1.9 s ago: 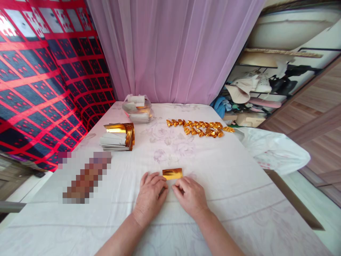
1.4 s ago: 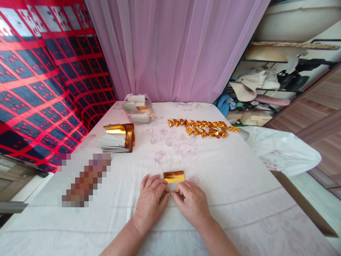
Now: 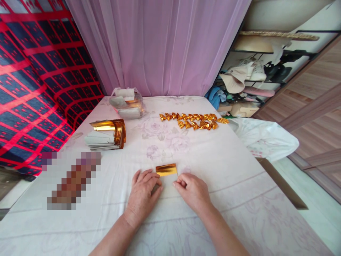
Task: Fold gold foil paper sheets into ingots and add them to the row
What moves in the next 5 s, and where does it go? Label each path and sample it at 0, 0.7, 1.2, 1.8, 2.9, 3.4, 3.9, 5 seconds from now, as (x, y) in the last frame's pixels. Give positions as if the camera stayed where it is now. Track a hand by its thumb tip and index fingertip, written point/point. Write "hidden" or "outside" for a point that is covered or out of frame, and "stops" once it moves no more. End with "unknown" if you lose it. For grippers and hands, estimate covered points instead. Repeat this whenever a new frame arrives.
left hand: (159, 187)/(161, 187) (157, 187)/(161, 186) (157, 186)/(161, 186) (158, 185)/(161, 186) (158, 186)/(160, 186) (157, 186)/(160, 178) (159, 186)/(161, 175) (157, 186)/(161, 179)
right hand: (177, 182)/(179, 187) (178, 182)/(180, 187) (177, 182)/(180, 187) (178, 182)/(179, 186) (173, 176)/(172, 175) (174, 176)/(173, 176) (174, 178)/(172, 175) (175, 178)/(173, 179)

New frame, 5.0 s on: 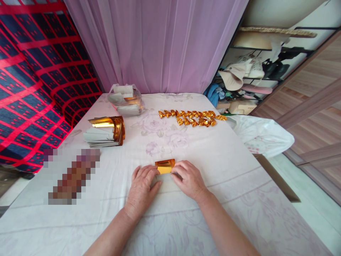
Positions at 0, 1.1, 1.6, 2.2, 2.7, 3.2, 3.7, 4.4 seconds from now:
right hand: (174, 173)/(172, 174) (173, 171)/(170, 173) (174, 174)/(171, 177) (175, 178)/(175, 186) (174, 178)/(178, 181) (178, 171)/(175, 161) stops

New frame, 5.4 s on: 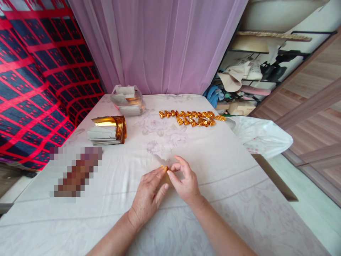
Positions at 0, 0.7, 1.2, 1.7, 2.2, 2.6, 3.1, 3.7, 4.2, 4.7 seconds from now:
left hand: (167, 186)/(168, 170) (158, 175)/(160, 174) (158, 173)/(159, 175) (159, 181)/(164, 177) (162, 186)/(166, 178) (162, 187)/(166, 177) (163, 186)/(166, 173) (159, 182)/(164, 174) stops
right hand: (171, 170)/(174, 156) (169, 176)/(166, 164) (173, 169)/(174, 161) (176, 168)/(174, 155) (177, 166)/(176, 154) (171, 170)/(168, 171) (168, 170)/(169, 171) (182, 170)/(180, 170) (185, 178)/(174, 175) (185, 178)/(174, 176)

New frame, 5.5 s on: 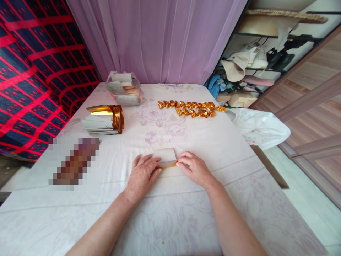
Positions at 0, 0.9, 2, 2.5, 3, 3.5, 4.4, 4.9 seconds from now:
left hand: (159, 170)/(160, 170) (156, 164)/(161, 157) (171, 181)/(171, 165) (172, 181)/(170, 166) (171, 181)/(170, 166) (172, 182)/(170, 166) (171, 181)/(170, 166) (165, 174)/(165, 163)

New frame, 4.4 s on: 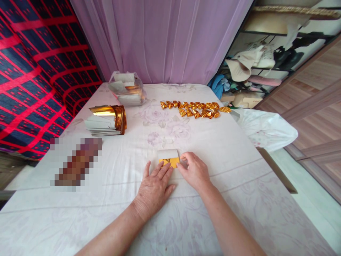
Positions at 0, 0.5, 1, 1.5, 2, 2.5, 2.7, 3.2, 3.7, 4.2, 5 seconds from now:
left hand: (174, 183)/(173, 168) (168, 177)/(168, 164) (158, 169)/(160, 161) (165, 175)/(168, 168) (165, 176)/(167, 169) (165, 177)/(167, 170) (164, 177)/(167, 170) (164, 177)/(167, 169) (168, 179)/(168, 169) (162, 176)/(164, 171) (160, 172)/(161, 170)
right hand: (181, 162)/(180, 160) (177, 166)/(175, 168) (177, 166)/(175, 168) (177, 166)/(172, 165) (175, 165)/(174, 166) (173, 165)/(174, 165) (175, 166)/(175, 166) (181, 165)/(179, 166) (181, 165)/(179, 166) (182, 165)/(179, 166) (181, 165)/(177, 163)

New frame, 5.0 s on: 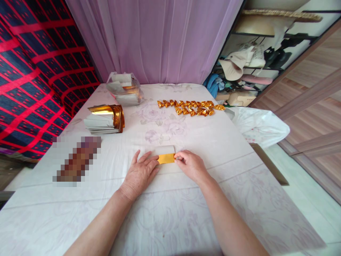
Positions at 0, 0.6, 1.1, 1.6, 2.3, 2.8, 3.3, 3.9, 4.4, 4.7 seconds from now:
left hand: (157, 168)/(159, 166) (156, 166)/(160, 161) (159, 163)/(159, 162) (160, 161)/(156, 163) (162, 166)/(163, 167) (162, 167)/(164, 168) stops
right hand: (178, 161)/(174, 159) (166, 166)/(162, 163) (165, 163)/(163, 161) (167, 161)/(165, 161) (170, 165)/(167, 165) stops

